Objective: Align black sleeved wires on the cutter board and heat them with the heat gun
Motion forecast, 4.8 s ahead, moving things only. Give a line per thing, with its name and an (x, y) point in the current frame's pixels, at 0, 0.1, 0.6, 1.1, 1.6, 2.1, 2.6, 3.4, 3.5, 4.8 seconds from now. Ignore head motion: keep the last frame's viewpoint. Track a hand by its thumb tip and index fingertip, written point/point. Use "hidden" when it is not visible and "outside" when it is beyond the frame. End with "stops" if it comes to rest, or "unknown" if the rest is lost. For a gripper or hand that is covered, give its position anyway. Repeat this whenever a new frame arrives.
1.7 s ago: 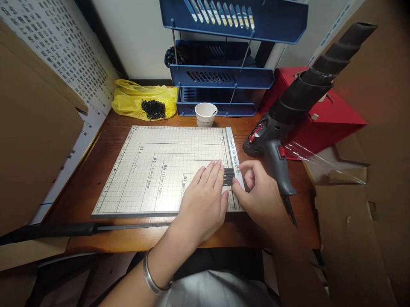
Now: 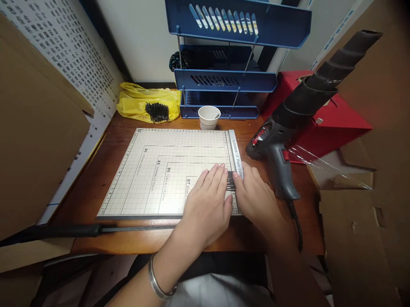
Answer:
bunch of black sleeved wires: (230, 181) (229, 181) (229, 181) (230, 181) (229, 181) (230, 180) (230, 180) (232, 177) (231, 178) (222, 179)
right hand: (237, 171)/(236, 170) (236, 170)/(236, 172) (235, 168)/(236, 172) (235, 167)/(236, 172) (235, 167)/(235, 171) (236, 176)/(241, 163) (235, 178)/(234, 177) (234, 175)/(235, 177) (234, 174)/(235, 177) (236, 184)/(236, 168)

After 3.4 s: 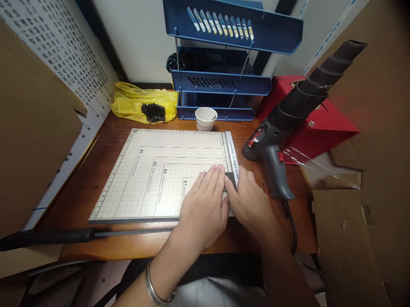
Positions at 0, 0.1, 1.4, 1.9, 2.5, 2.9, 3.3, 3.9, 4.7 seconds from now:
bunch of black sleeved wires: (229, 178) (227, 178) (219, 180) (220, 180) (223, 179) (224, 179) stops
left hand: (227, 195)/(224, 170) (227, 195)/(224, 170) (222, 219)/(219, 192) (223, 218)/(220, 190) (234, 211)/(224, 182) (237, 212)/(224, 181) (232, 200)/(225, 170) (228, 194)/(224, 171) (227, 197)/(225, 173)
right hand: (231, 176)/(232, 178) (231, 175)/(232, 178) (233, 185)/(233, 169) (239, 182)/(237, 166) (232, 171)/(227, 172) (232, 172)/(227, 173) (232, 172)/(228, 174) (231, 172)/(228, 174) (232, 169)/(232, 158)

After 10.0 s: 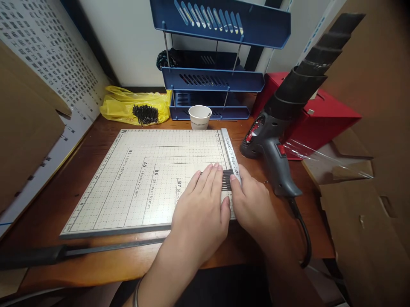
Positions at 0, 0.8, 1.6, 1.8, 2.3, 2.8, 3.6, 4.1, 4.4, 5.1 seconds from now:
left hand: (227, 196)/(223, 169) (229, 195)/(226, 171) (229, 195)/(224, 169) (229, 195)/(225, 170) (230, 195)/(227, 170) (234, 199)/(234, 176) (223, 188)/(228, 175) (220, 169)/(219, 180) (220, 171)/(219, 182) (219, 173)/(217, 182)
right hand: (232, 175)/(229, 174) (244, 178)/(234, 171) (232, 173)/(228, 173) (233, 173)/(229, 174) (243, 166)/(234, 168) (243, 172)/(235, 168) (247, 171)/(236, 167) (245, 178)/(235, 171) (243, 210)/(236, 188) (237, 236)/(235, 208)

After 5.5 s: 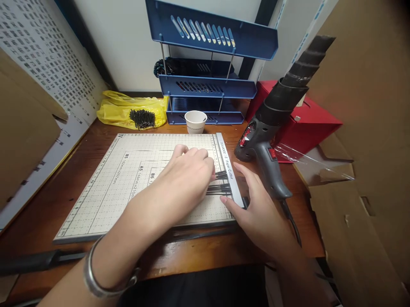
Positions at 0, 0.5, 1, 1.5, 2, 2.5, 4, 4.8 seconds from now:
left hand: (210, 173)/(204, 182) (213, 192)/(211, 204) (216, 190)/(212, 201) (215, 192)/(212, 199) (215, 193)/(216, 203) (218, 197)/(217, 208) (219, 194)/(222, 200) (232, 222)/(222, 191)
right hand: (225, 196)/(234, 165) (241, 182)/(243, 165) (238, 189)/(238, 171) (236, 190)/(234, 171) (229, 199)/(224, 198) (228, 196)/(225, 201) (236, 188)/(234, 186) (230, 187)/(231, 167)

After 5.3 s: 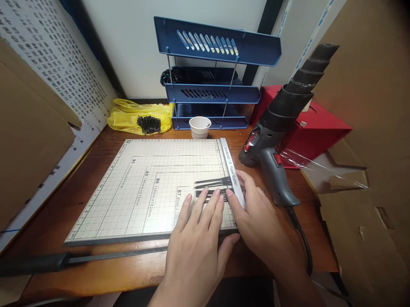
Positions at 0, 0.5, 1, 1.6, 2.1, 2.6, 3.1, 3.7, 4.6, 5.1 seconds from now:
bunch of black sleeved wires: (215, 188) (217, 188) (216, 188) (215, 187) (222, 190) (225, 190) (224, 184) (225, 185) (225, 187) (228, 185)
left hand: (236, 228)/(226, 197) (234, 225)/(223, 193) (234, 223)/(223, 194) (230, 220)/(225, 192) (223, 212)/(217, 182) (226, 201)/(220, 176) (223, 192)/(220, 169) (225, 193)/(222, 170) (225, 194)/(222, 172) (226, 193)/(225, 172)
right hand: (233, 189)/(232, 173) (238, 192)/(234, 173) (236, 195)/(232, 173) (233, 188)/(232, 172) (228, 173)/(223, 174) (230, 178)/(226, 182) (228, 174)/(226, 177) (233, 176)/(226, 175) (230, 177)/(227, 165) (242, 183)/(240, 168)

